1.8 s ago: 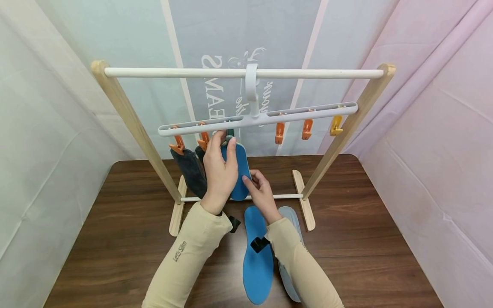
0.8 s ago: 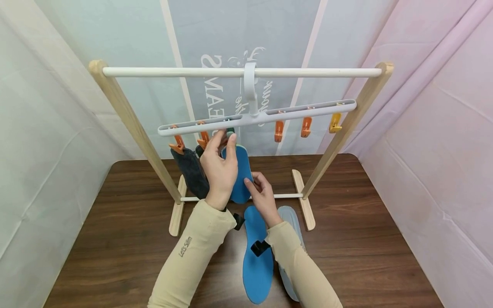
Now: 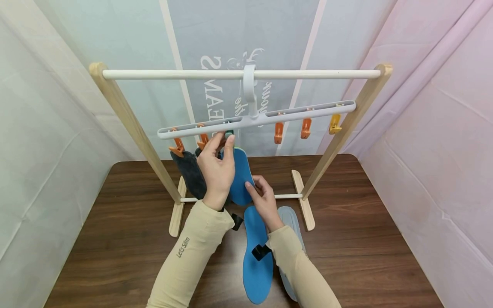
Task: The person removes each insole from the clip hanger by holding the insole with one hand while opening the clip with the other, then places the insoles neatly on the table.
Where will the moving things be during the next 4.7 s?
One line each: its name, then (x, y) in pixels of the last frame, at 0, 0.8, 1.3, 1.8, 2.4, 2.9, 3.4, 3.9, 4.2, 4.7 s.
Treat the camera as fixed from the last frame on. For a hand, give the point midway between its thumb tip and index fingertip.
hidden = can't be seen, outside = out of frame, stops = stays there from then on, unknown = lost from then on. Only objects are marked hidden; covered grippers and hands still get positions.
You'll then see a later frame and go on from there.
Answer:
blue insole: (242, 176) (245, 182) (246, 184) (246, 185) (247, 187) (251, 202) (253, 215) (254, 227) (253, 239) (255, 247)
left hand: (232, 131) (233, 133) (234, 134) (233, 138) (230, 149) (227, 163) (224, 169) (219, 171) (217, 172) (215, 174)
right hand: (249, 181) (255, 187) (256, 189) (256, 190) (258, 192) (261, 203) (262, 212) (265, 224) (264, 234) (266, 242)

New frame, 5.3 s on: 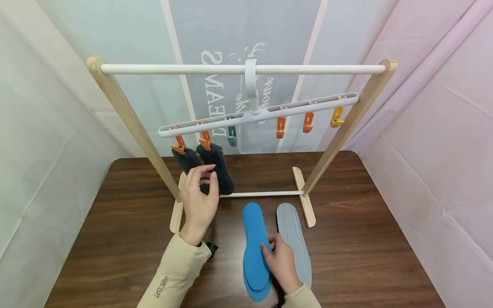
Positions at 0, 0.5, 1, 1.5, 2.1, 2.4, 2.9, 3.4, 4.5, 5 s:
blue insole: (256, 246) (254, 246) (254, 247) (248, 254) stops
left hand: (216, 170) (215, 171) (214, 169) (211, 165) (206, 160) (205, 159) (202, 154) (203, 143) (205, 137) (206, 135)
right hand: (268, 245) (268, 252) (268, 253) (264, 247) (246, 214) (241, 202) (236, 190) (234, 183) (228, 177) (227, 179)

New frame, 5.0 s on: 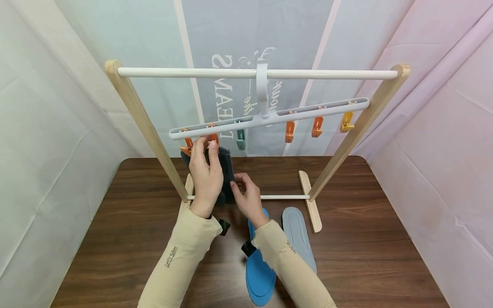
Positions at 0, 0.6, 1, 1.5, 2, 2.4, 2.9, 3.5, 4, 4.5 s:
dark gray fuzzy insole: (227, 175) (228, 178) (228, 180) (231, 189) (236, 198) (239, 209) (236, 231) (232, 240) (232, 241) (231, 250)
left hand: (216, 137) (219, 138) (219, 137) (219, 137) (218, 139) (215, 139) (214, 138) (216, 137) (218, 138) (210, 146)
right hand: (234, 181) (236, 182) (237, 185) (242, 194) (247, 204) (250, 212) (248, 225) (244, 233) (245, 234) (242, 241)

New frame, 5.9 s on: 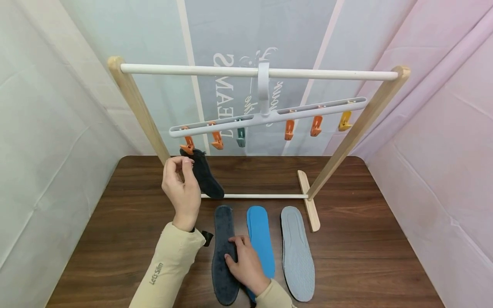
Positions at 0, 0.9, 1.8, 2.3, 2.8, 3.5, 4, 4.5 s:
dark gray fuzzy insole: (205, 175) (205, 175) (205, 175) (205, 175) (205, 175) (199, 171) (196, 175) (196, 180)
left hand: (190, 160) (184, 160) (178, 157) (176, 156) (176, 152) (181, 148) stops
right hand: (229, 251) (225, 257) (221, 238) (219, 208) (214, 192) (210, 180) stops

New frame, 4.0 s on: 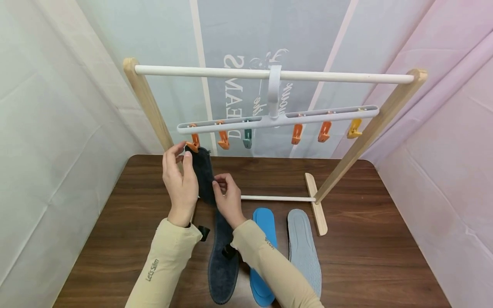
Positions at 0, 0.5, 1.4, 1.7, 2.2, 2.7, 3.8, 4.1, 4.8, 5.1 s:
dark gray fuzzy insole: (205, 175) (205, 180) (204, 184) (204, 186) (205, 190) (211, 196) (219, 204) (220, 207) (225, 218) (225, 227)
left hand: (188, 147) (190, 145) (199, 136) (201, 135) (202, 132) (201, 134) (191, 132) (192, 134) (194, 137) (200, 147)
right hand: (216, 181) (215, 182) (213, 186) (213, 187) (215, 194) (221, 201) (225, 211) (225, 212) (233, 223) (232, 229)

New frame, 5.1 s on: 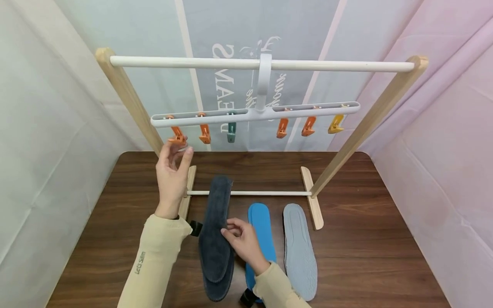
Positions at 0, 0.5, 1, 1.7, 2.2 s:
dark gray fuzzy insole: (216, 228) (216, 244) (216, 252) stops
left hand: (189, 144) (193, 168) (189, 186) (188, 206) (189, 216)
right hand: (225, 228) (227, 241) (225, 245) (225, 247) (227, 249)

